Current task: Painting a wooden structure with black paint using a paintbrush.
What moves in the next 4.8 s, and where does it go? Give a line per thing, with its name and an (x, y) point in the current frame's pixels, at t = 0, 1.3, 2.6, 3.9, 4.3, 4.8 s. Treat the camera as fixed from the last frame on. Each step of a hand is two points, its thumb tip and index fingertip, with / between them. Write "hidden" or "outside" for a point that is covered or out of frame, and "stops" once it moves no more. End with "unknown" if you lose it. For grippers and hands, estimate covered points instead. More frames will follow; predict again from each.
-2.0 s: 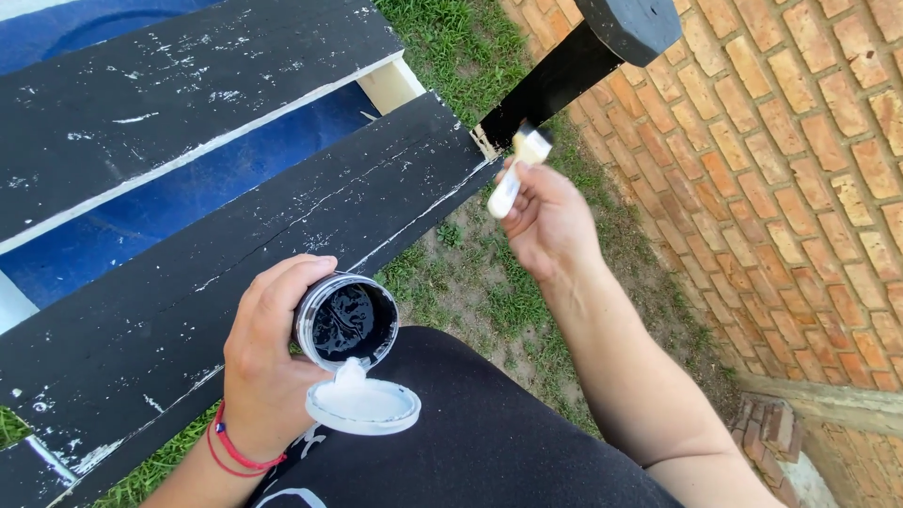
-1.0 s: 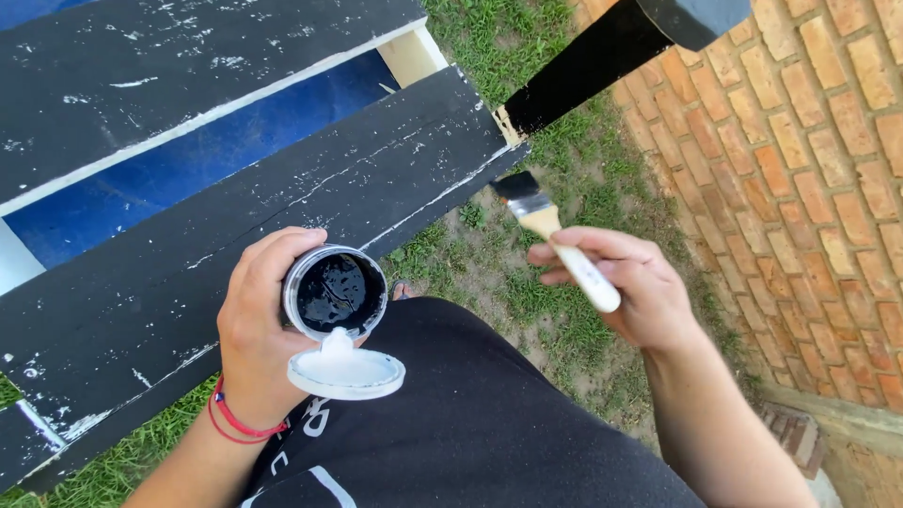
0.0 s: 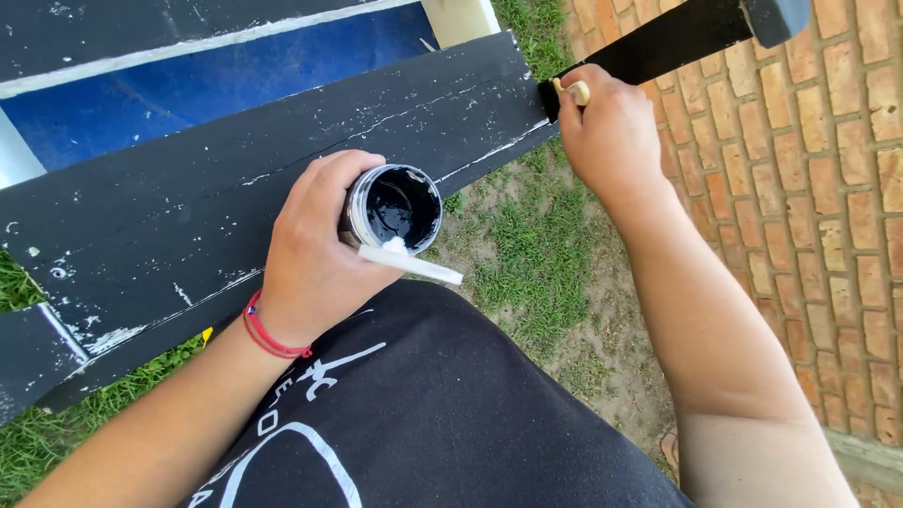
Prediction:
wooden-handled paintbrush: (564, 93) (579, 114) (558, 96) (590, 132) (646, 245) (620, 273)
black paint jar with white flip lid: (392, 210) (404, 224) (393, 221) (390, 222) (396, 220) (448, 201)
left hand: (410, 234)/(384, 169) (405, 239)/(390, 173) (398, 233)/(379, 173) (403, 233)/(379, 178) (416, 227)/(382, 166) (454, 187)/(440, 141)
right hand: (569, 93)/(567, 92) (587, 120)/(585, 122) (570, 93)/(567, 93) (609, 138)/(600, 128) (672, 296)/(701, 258) (648, 318)/(670, 287)

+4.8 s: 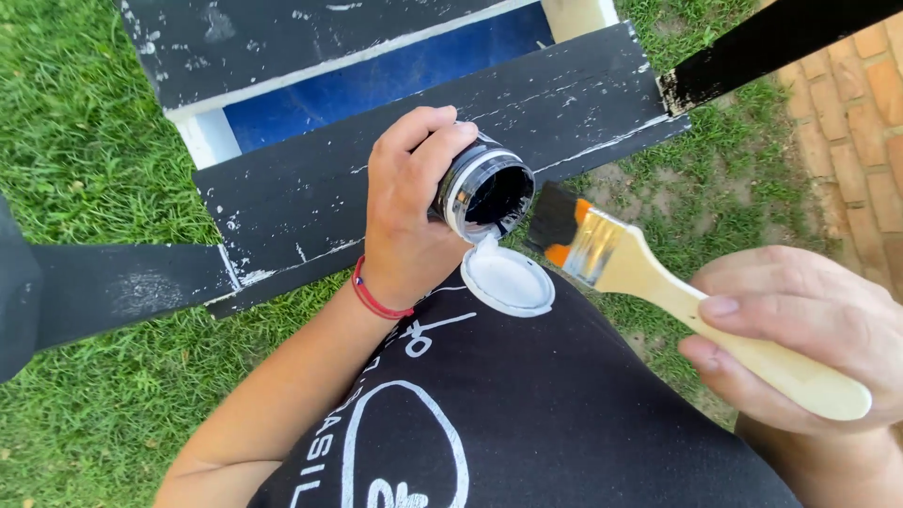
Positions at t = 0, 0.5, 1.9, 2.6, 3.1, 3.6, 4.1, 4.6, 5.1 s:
wooden-handled paintbrush: (656, 282) (692, 250) (738, 204) (670, 190) (651, 191) (761, 157) (752, 82) (687, 79) (668, 89)
black paint jar with white flip lid: (484, 192) (542, 179) (545, 162) (557, 168) (560, 169) (531, 147) (481, 150) (475, 152) (482, 165)
left hand: (501, 181)/(467, 135) (554, 174)/(532, 118) (571, 176)/(537, 100) (570, 168)/(550, 104) (573, 164)/(551, 105) (547, 160)/(517, 90) (498, 177)/(469, 107) (485, 175)/(462, 107) (472, 191)/(466, 121)
right hand: (688, 339)/(713, 305) (718, 293)/(739, 274) (789, 239)/(779, 194) (690, 216)/(696, 194) (662, 217)/(668, 189) (803, 189)/(835, 153) (781, 74)/(763, 70) (698, 79)/(697, 75) (677, 83)/(679, 78)

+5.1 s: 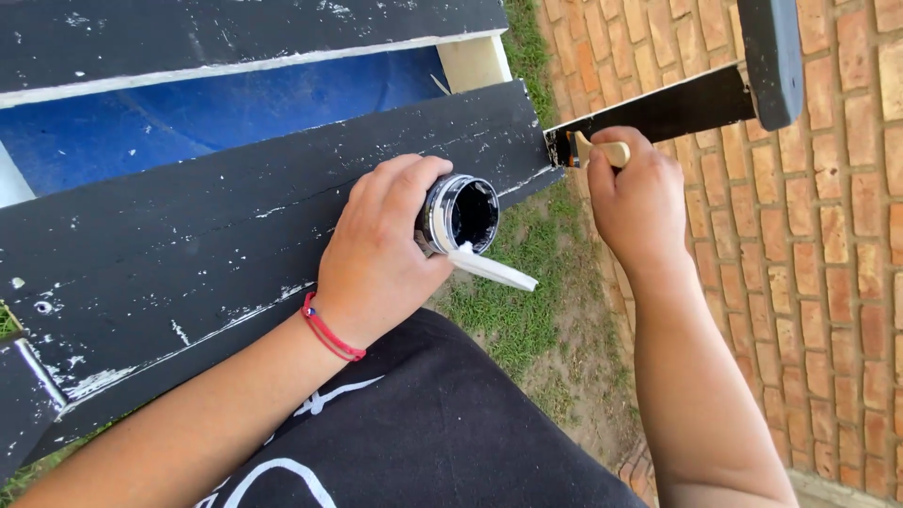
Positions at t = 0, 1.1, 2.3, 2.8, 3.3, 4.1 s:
wooden-handled paintbrush: (590, 150) (568, 127) (593, 177) (577, 189) (567, 189) (576, 174)
right hand: (602, 147)/(595, 140) (579, 123)/(576, 120) (601, 196)/(601, 186) (582, 213)/(579, 203) (572, 211)/(573, 199) (590, 194)/(587, 182)

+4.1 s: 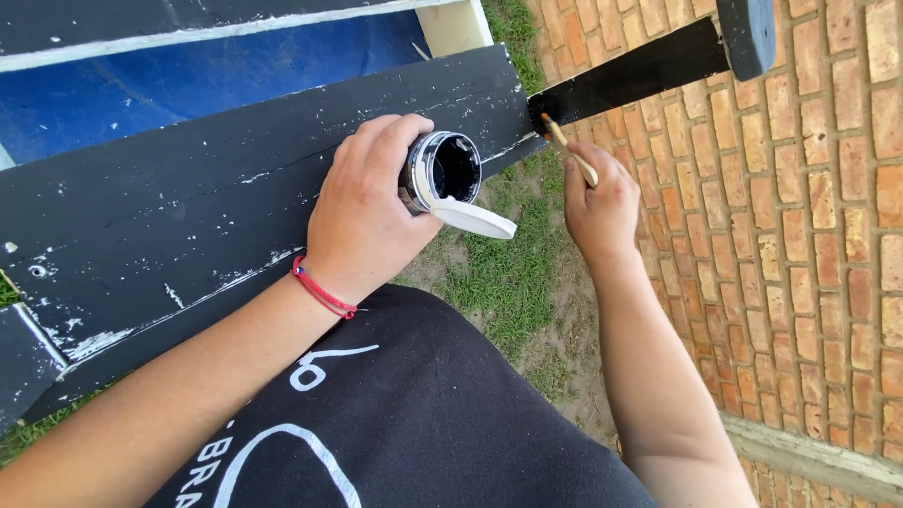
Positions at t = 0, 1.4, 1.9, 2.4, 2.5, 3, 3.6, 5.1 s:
wooden-handled paintbrush: (563, 143) (595, 151) (568, 175) (611, 138) (597, 148) (581, 151) (601, 135) (572, 112)
right hand: (576, 162)/(574, 150) (619, 171)/(618, 158) (571, 209)/(570, 199) (609, 171)/(609, 157) (602, 179)/(601, 165) (594, 177)/(589, 165) (605, 159)/(599, 151) (572, 140)/(567, 132)

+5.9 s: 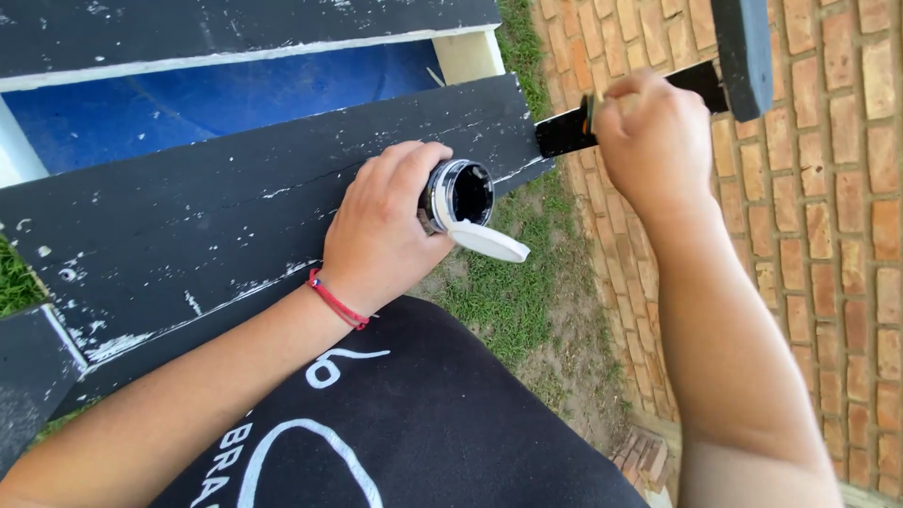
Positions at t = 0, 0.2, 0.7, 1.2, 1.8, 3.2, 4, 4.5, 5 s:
wooden-handled paintbrush: (597, 111) (586, 86) (562, 111) (561, 94) (591, 137) (617, 188) (656, 145) (670, 147) (707, 182)
left hand: (450, 225)/(448, 161) (450, 228)/(447, 161) (456, 234)/(448, 165) (450, 231)/(448, 165) (468, 224)/(472, 164) (477, 225)/(468, 154) (478, 222)/(466, 154) stops
right hand: (620, 99)/(616, 107) (616, 69)/(605, 80) (587, 84)/(579, 91) (587, 56)/(580, 61) (592, 165)/(589, 154) (634, 238)/(620, 210) (635, 154)/(611, 150) (650, 160)/(629, 161) (694, 191)/(677, 198)

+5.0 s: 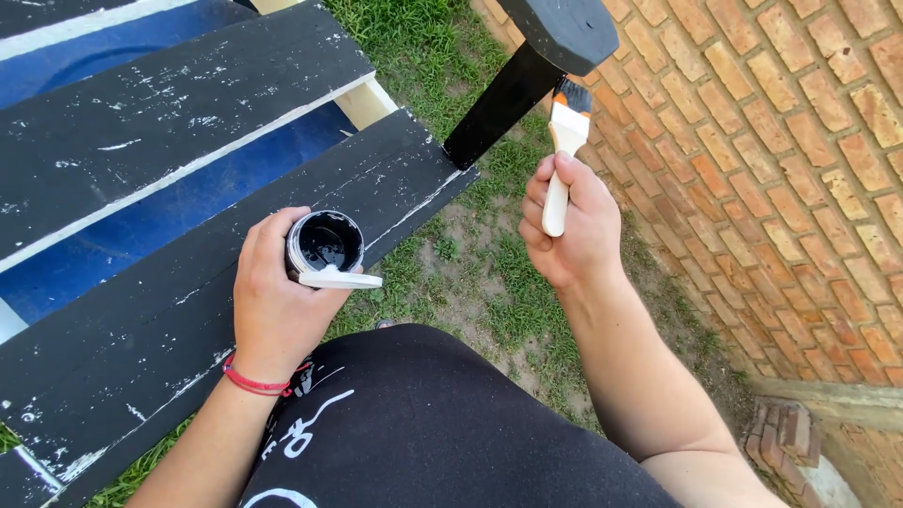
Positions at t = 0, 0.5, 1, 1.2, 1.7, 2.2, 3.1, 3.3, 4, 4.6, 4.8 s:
wooden-handled paintbrush: (566, 145) (572, 140) (562, 158) (555, 143) (554, 154) (508, 179) (464, 152) (441, 174) (429, 179) (511, 215) (505, 207)
black paint jar with white flip lid: (325, 248) (322, 246) (324, 244) (323, 244) (323, 243) (322, 244) (325, 247) (327, 246) (334, 244) (327, 247) (342, 257)
left hand: (359, 267)/(308, 212) (356, 264)/(302, 210) (357, 264)/(304, 208) (357, 263)/(304, 208) (358, 262)/(304, 208) (357, 264)/(305, 208) (359, 266)/(307, 209) (360, 265)/(308, 207) (366, 265)/(317, 207) (371, 262)/(317, 211) (388, 259)/(326, 218)
right hand: (560, 159)/(543, 173) (569, 155)/(554, 168) (563, 168)/(549, 183) (551, 156)/(538, 170) (547, 165)/(534, 179) (502, 194)/(491, 210) (452, 157)/(434, 169) (435, 174)/(416, 185) (422, 176)/(409, 184) (516, 223)/(530, 249) (515, 213)/(527, 233)

